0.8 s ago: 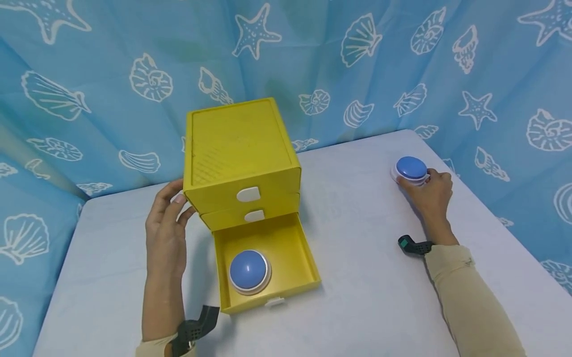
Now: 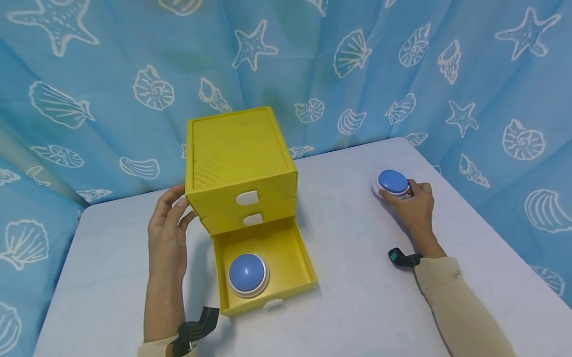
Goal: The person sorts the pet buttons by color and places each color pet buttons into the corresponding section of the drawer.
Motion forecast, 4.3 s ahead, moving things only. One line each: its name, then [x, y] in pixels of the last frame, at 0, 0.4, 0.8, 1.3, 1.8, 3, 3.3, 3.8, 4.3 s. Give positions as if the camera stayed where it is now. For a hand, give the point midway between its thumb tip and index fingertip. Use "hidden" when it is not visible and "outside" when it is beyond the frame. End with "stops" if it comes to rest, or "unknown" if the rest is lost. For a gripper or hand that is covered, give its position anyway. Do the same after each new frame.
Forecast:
blue pet button with white base: [392, 183] [362, 202] [327, 227] [292, 244] [271, 258] [257, 253] stops
yellow plastic drawer with white handle: [265, 269] [265, 269] [265, 269] [265, 269] [265, 269] [262, 263] [260, 257] [258, 252] [258, 248]
right hand: [393, 187] [366, 206] [338, 229] [309, 249] [292, 257] [284, 292] [280, 285] [277, 274] [275, 268]

